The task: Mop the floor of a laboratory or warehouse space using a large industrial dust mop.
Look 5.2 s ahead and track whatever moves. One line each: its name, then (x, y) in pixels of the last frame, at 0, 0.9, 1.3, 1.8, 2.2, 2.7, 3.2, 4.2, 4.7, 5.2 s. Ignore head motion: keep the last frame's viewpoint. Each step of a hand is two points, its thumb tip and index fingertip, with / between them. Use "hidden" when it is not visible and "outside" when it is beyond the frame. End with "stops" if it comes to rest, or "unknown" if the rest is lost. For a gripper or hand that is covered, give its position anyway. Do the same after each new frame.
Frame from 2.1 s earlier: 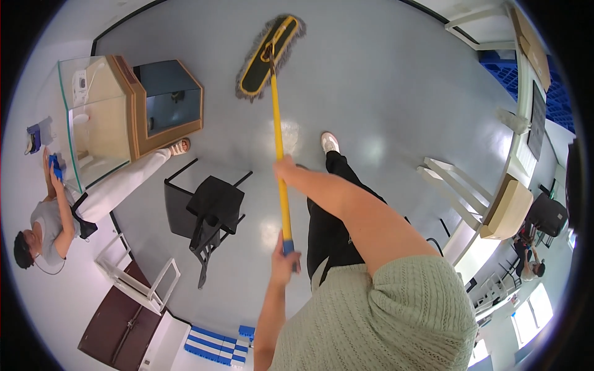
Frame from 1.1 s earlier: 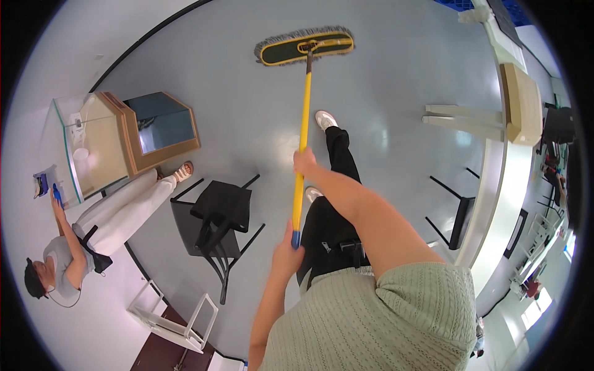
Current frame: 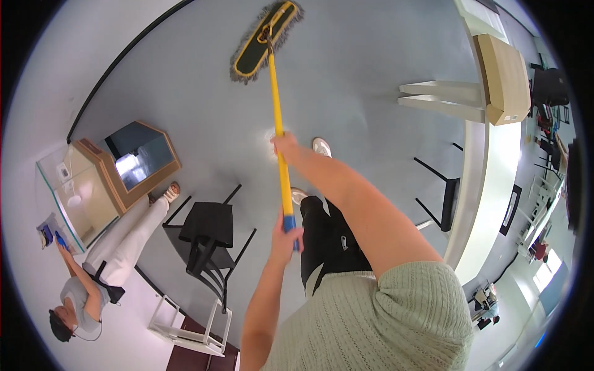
yellow-handled dust mop: (267, 40) (349, 82) (330, 183) (319, 194) (308, 156) (270, 139) (260, 211) (226, 209) (178, 217) (196, 211)
left hand: (304, 230)/(289, 204) (312, 262)/(305, 236) (268, 329)/(265, 313) (294, 342)/(286, 329) (315, 316)/(309, 304) (304, 282)/(295, 268) (324, 326)/(312, 315) (325, 325)/(316, 318) (252, 272)/(241, 262) (305, 302)/(291, 292)
right hand: (275, 138)/(278, 139) (316, 167)/(311, 180) (278, 262)/(278, 258) (299, 257)/(299, 255) (322, 223)/(322, 223) (293, 172)/(296, 170) (293, 242)/(296, 236) (296, 254)/(297, 245) (222, 226)/(225, 218) (272, 262)/(275, 254)

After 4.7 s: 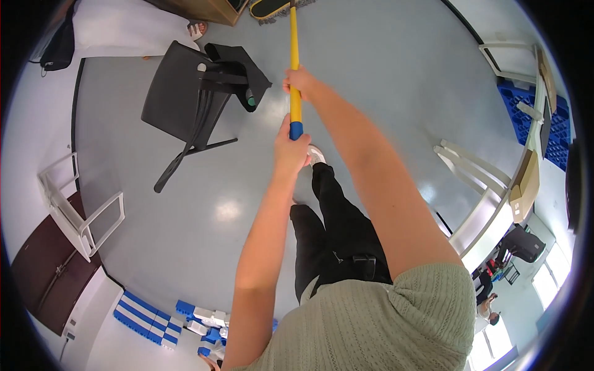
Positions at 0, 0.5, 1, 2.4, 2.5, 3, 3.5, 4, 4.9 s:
yellow-handled dust mop: (286, 4) (305, 23) (270, 24) (290, 191) (298, 198) (295, 173) (292, 92) (351, 61) (377, 137)
left hand: (308, 140)/(290, 119) (316, 241)/(300, 217) (328, 218)/(306, 197) (272, 335)/(267, 319) (268, 344)/(262, 329) (253, 337)/(250, 329) (300, 281)/(296, 270) (350, 213)/(339, 202) (258, 267)/(256, 250)
right hand: (286, 71)/(291, 70) (298, 161)/(305, 156) (295, 139)/(299, 138) (281, 257)/(285, 254) (278, 273)/(281, 269) (264, 280)/(264, 277) (286, 182)/(291, 178) (321, 98)/(323, 101) (303, 177)/(299, 179)

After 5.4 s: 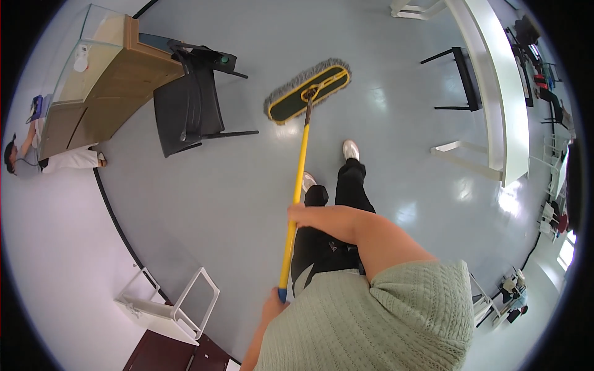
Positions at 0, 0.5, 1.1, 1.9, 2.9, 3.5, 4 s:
yellow-handled dust mop: (309, 94) (336, 121) (404, 48) (372, 148) (426, 154) (445, 205) (368, 262)
left hand: (287, 296)/(280, 284) (309, 309)/(301, 299) (407, 188)/(397, 180) (254, 295)/(251, 282) (323, 281)/(322, 271) (323, 294)/(327, 279) (222, 312)/(221, 301)
right hand: (288, 205)/(288, 209) (301, 245)/(301, 248) (375, 102)/(375, 112) (274, 218)/(280, 217) (350, 204)/(346, 207) (365, 227)/(359, 227) (270, 255)/(264, 257)

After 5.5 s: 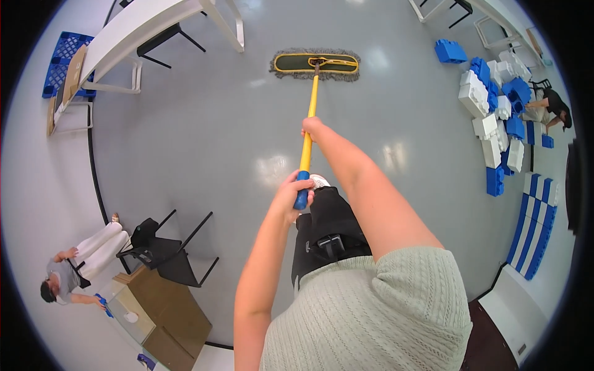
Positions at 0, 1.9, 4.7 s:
yellow-handled dust mop: (316, 64) (346, 335) (254, 362)
left hand: (309, 176)/(309, 170) (298, 368)/(296, 367) (266, 366)/(263, 364)
right hand: (306, 122)/(305, 122) (376, 248)/(376, 251) unknown

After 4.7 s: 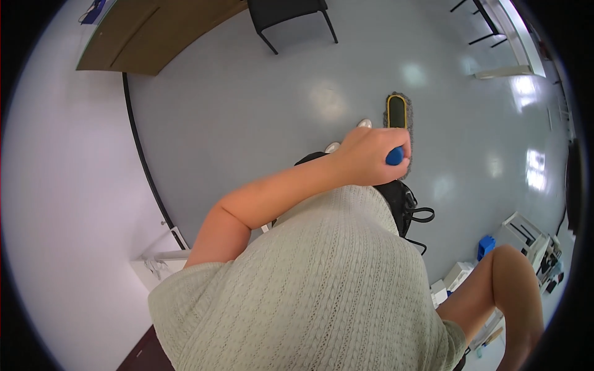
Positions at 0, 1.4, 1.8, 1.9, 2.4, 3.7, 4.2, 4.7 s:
yellow-handled dust mop: (397, 134) outside (413, 15) (412, 38) (418, 53) (459, 52) (471, 53) (486, 60)
black chair with a black bag: (286, 11) (286, 11) (286, 11) (286, 11) (291, 6) outside outside outside
left hand: (403, 162)/(402, 155) (465, 8)/(456, 0) outside outside outside outside outside outside

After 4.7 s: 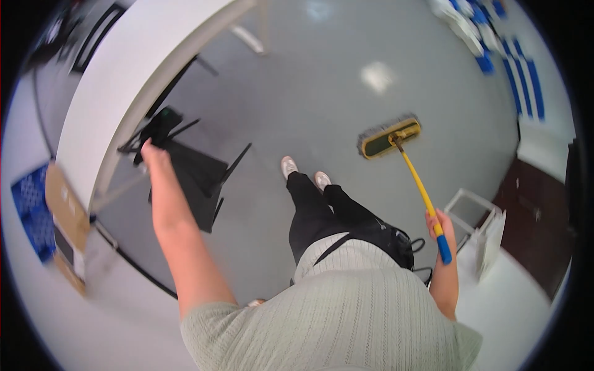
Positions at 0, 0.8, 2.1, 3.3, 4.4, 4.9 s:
yellow-handled dust mop: (393, 138) (431, 164) (438, 241) (416, 224) (402, 215) (411, 217)
black chair with a black bag: (190, 176) (396, 292) stops
left hand: (151, 137)/(153, 136) (355, 184)/(356, 166) (462, 297)/(454, 301) (443, 269)/(437, 263) (438, 256)/(430, 250) (445, 285)/(440, 280)
right hand: (437, 209)/(429, 211) (434, 185)/(432, 187) (403, 223)/(407, 223) (412, 235)/(410, 232) (404, 221)/(404, 219) (412, 246)/(410, 242)

